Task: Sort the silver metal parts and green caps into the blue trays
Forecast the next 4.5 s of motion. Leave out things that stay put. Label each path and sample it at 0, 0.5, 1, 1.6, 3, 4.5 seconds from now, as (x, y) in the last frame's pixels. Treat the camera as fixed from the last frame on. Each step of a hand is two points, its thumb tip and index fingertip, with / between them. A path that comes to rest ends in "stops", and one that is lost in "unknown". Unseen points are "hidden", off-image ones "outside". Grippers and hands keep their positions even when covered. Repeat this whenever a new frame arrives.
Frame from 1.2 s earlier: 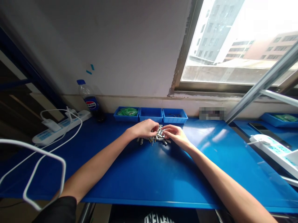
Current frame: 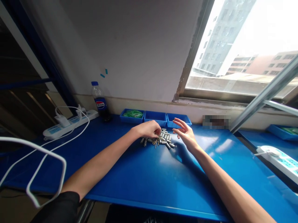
small dark screw: hidden (163, 130) (165, 129) (175, 131) hidden hidden
left hand: (157, 137)/(158, 137) (160, 132)/(160, 132) (161, 133)/(160, 132) (162, 133)/(160, 133) (164, 132)/(164, 134) (164, 130)/(166, 128)
right hand: (174, 129)/(174, 120) (170, 133)/(168, 129) (171, 131)/(169, 127) (176, 134)/(173, 131) (168, 134)/(170, 132) (169, 132)/(167, 130)

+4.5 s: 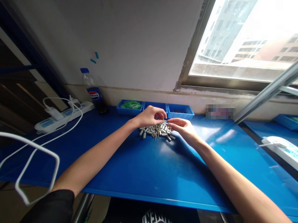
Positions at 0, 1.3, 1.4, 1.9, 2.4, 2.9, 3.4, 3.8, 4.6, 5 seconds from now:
left hand: (164, 122)/(166, 120) (153, 126)/(161, 124) (152, 126)/(161, 123) (148, 127)/(157, 124) (147, 122)/(157, 119) (160, 124)/(166, 120) (150, 127)/(156, 127) (151, 126)/(155, 128) (164, 126)/(165, 123) (155, 127)/(159, 125)
right hand: (169, 124)/(167, 122) (174, 119)/(173, 117) (174, 120)/(173, 117) (173, 120)/(172, 119) (173, 121)/(172, 120) (166, 127)/(163, 123) (174, 121)/(174, 111) (173, 122)/(171, 115) (167, 127)/(165, 125) (176, 119)/(175, 115)

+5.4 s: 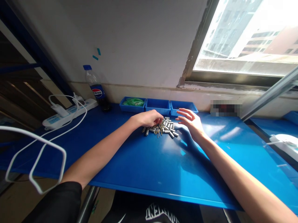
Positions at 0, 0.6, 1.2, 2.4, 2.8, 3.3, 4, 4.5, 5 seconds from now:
left hand: (154, 124)/(160, 126) (153, 121)/(160, 122) (167, 116)/(167, 114) (154, 123)/(159, 122) (160, 118)/(163, 116) (166, 122)/(165, 121) (156, 120)/(161, 119) (156, 118)/(158, 120) (166, 115)/(167, 114)
right hand: (179, 116)/(180, 109) (178, 117)/(178, 112) (170, 123)/(169, 120) (178, 116)/(178, 112) (177, 118)/(177, 115) (170, 122)/(168, 121) (182, 114)/(182, 107) (180, 115)/(178, 111) (176, 119)/(174, 116)

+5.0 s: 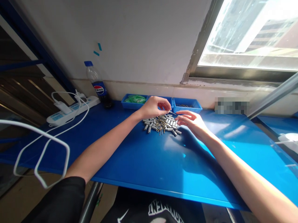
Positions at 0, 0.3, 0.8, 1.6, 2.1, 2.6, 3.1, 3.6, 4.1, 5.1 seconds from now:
small dark screw: hidden hidden hidden hidden (162, 114) (171, 112) (173, 115) hidden hidden hidden
left hand: (169, 112)/(170, 111) (170, 115)/(171, 114) (169, 118)/(171, 117) (158, 117)/(161, 117) (159, 114)/(162, 115) (170, 113)/(168, 111) (170, 118)/(170, 116) (158, 119)/(163, 119) (156, 119)/(161, 121) (172, 117)/(170, 116)
right hand: (179, 117)/(177, 113) (176, 119)/(175, 117) (177, 117)/(176, 116) (180, 116)/(179, 108) (179, 117)/(178, 112) (175, 118)/(173, 114) (177, 115)/(177, 113) (181, 113)/(182, 108) (180, 114)/(180, 110) (175, 118)/(174, 116)

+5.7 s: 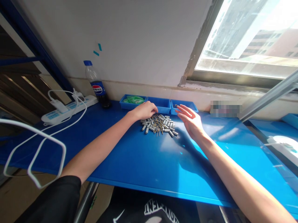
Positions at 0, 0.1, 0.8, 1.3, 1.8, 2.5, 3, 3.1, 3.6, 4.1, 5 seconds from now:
small dark screw: hidden hidden (157, 113) (167, 114) (173, 116) hidden hidden hidden hidden hidden hidden
small dark screw: hidden hidden hidden hidden hidden hidden (158, 113) (158, 114) (167, 112) (169, 115) hidden
left hand: (155, 113)/(159, 113) (152, 116)/(157, 114) (154, 114)/(159, 113) (167, 115)/(167, 110) (162, 117)/(164, 115) (153, 116)/(158, 116) (155, 112)/(158, 113) (155, 113)/(158, 113) (164, 112)/(164, 109) (166, 114)/(167, 114) (160, 118)/(163, 115)
right hand: (178, 114)/(180, 107) (179, 115)/(181, 105) (177, 116)/(176, 111) (169, 120)/(168, 115) (175, 116)/(175, 112) (176, 117)/(175, 113) (173, 120)/(171, 117) (173, 120)/(171, 117) (171, 117)/(169, 113) (174, 115)/(173, 113) (181, 108)/(179, 104)

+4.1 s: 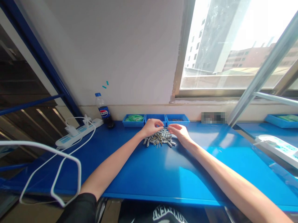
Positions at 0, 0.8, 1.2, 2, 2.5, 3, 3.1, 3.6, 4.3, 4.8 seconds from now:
small dark screw: hidden hidden hidden hidden hidden (159, 128) (160, 128) (163, 123) (164, 125) hidden
left hand: (163, 127)/(164, 126) (158, 131)/(161, 128) unknown
right hand: (169, 127)/(169, 125) (175, 120)/(173, 117) (175, 120)/(172, 118) (165, 124)/(164, 123) (172, 122)/(170, 120) (169, 125)/(166, 123) (169, 125)/(166, 123) (164, 125)/(163, 124) (166, 124)/(165, 122) (172, 122)/(171, 118)

